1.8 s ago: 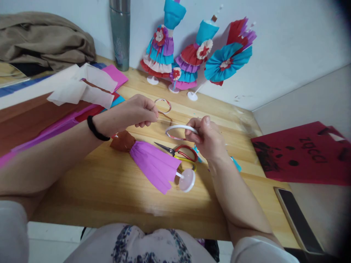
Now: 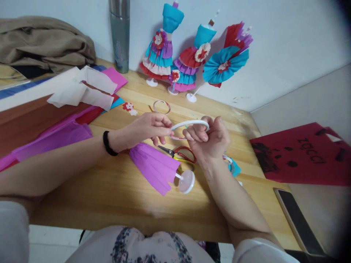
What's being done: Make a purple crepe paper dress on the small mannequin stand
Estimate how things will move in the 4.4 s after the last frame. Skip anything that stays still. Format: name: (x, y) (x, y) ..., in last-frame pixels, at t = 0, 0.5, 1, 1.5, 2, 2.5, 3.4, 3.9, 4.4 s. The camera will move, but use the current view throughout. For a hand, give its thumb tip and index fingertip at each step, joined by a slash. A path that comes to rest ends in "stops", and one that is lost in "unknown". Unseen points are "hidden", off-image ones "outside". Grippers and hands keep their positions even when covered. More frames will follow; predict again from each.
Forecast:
thin white tape roll: (190, 130) (190, 127) (188, 129) (186, 130) (185, 130) (184, 130) (181, 120) (179, 121) (181, 118)
left hand: (173, 133)/(172, 133) (166, 126)/(170, 126) (168, 129)/(172, 126) (163, 126)/(162, 132) (167, 129)/(167, 130) (163, 126)/(159, 134) (168, 129)/(167, 132) (167, 126)/(165, 130) (169, 125)/(167, 128)
right hand: (221, 108)/(205, 132) (217, 112)/(206, 132) (213, 116)/(202, 135) (209, 120)/(200, 136) (207, 119)/(199, 135) (205, 121)/(195, 134) (216, 113)/(209, 120) unknown

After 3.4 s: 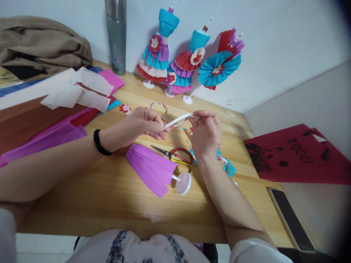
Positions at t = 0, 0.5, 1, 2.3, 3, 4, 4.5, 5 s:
thin white tape roll: (178, 122) (175, 123) (178, 120) (167, 111) (169, 115) (170, 116) (169, 115) (166, 110)
red and yellow handled scissors: (171, 155) (171, 155) (171, 155) (198, 148) (188, 136) (191, 133) (190, 137) (183, 139)
left hand: (165, 131)/(164, 134) (163, 129)/(162, 132) (165, 127)/(163, 131) (163, 121)/(159, 123) (165, 121)/(161, 125) (166, 127)/(163, 133) (166, 126)/(162, 134) (163, 122)/(161, 126)

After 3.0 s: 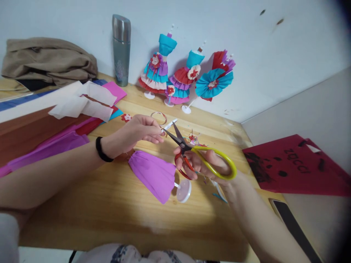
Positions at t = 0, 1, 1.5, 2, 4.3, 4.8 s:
thin white tape roll: (169, 126) (170, 127) (169, 127) (166, 121) (153, 126) (149, 130)
red and yellow handled scissors: (186, 148) (190, 145) (189, 148) (182, 150) (174, 157) (174, 157)
left hand: (165, 132)/(162, 136) (166, 138)/(163, 143) (166, 137)/(162, 144) (163, 132)/(161, 137) (148, 126)/(150, 128) (143, 127)/(143, 131)
right hand: (212, 154)/(176, 158) (201, 148)/(179, 150) (196, 149)/(179, 151) (188, 158)/(176, 154) (187, 140)/(188, 146) (183, 141)/(185, 146)

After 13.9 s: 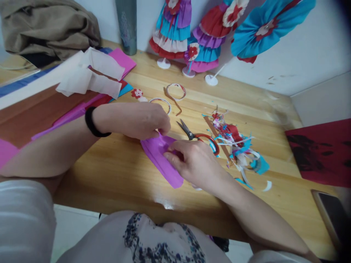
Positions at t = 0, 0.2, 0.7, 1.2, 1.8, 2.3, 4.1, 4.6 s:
small mannequin with purple skirt and brown bodice: (162, 156) (161, 157) (160, 160) (161, 159) (162, 160) (163, 163) (164, 156) (164, 157)
left hand: (159, 131)/(152, 139) (155, 132)/(152, 141) (156, 136)/(156, 142) (158, 133)/(156, 138) (161, 131)/(159, 138) (161, 144)/(156, 155) (157, 153)/(156, 159) unknown
right hand: (167, 154)/(168, 157) (167, 155)/(167, 159) (167, 156)/(167, 162) (165, 157)/(165, 157) (167, 156)/(167, 158) (168, 156)/(168, 160) (171, 164)/(169, 175) (168, 148)/(168, 154)

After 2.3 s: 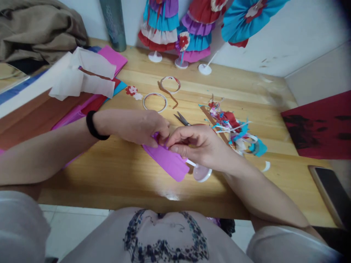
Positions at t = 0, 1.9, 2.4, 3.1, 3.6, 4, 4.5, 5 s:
small mannequin with purple skirt and brown bodice: (164, 156) (165, 149) stops
left hand: (161, 138)/(157, 149) (158, 147)/(157, 153) unknown
right hand: (168, 148)/(168, 152) (172, 156)/(172, 167) (168, 141)/(169, 148) (166, 144)/(167, 150) (168, 144)/(168, 148) (167, 142)/(165, 145) (164, 142)/(163, 149) (162, 142)/(158, 140)

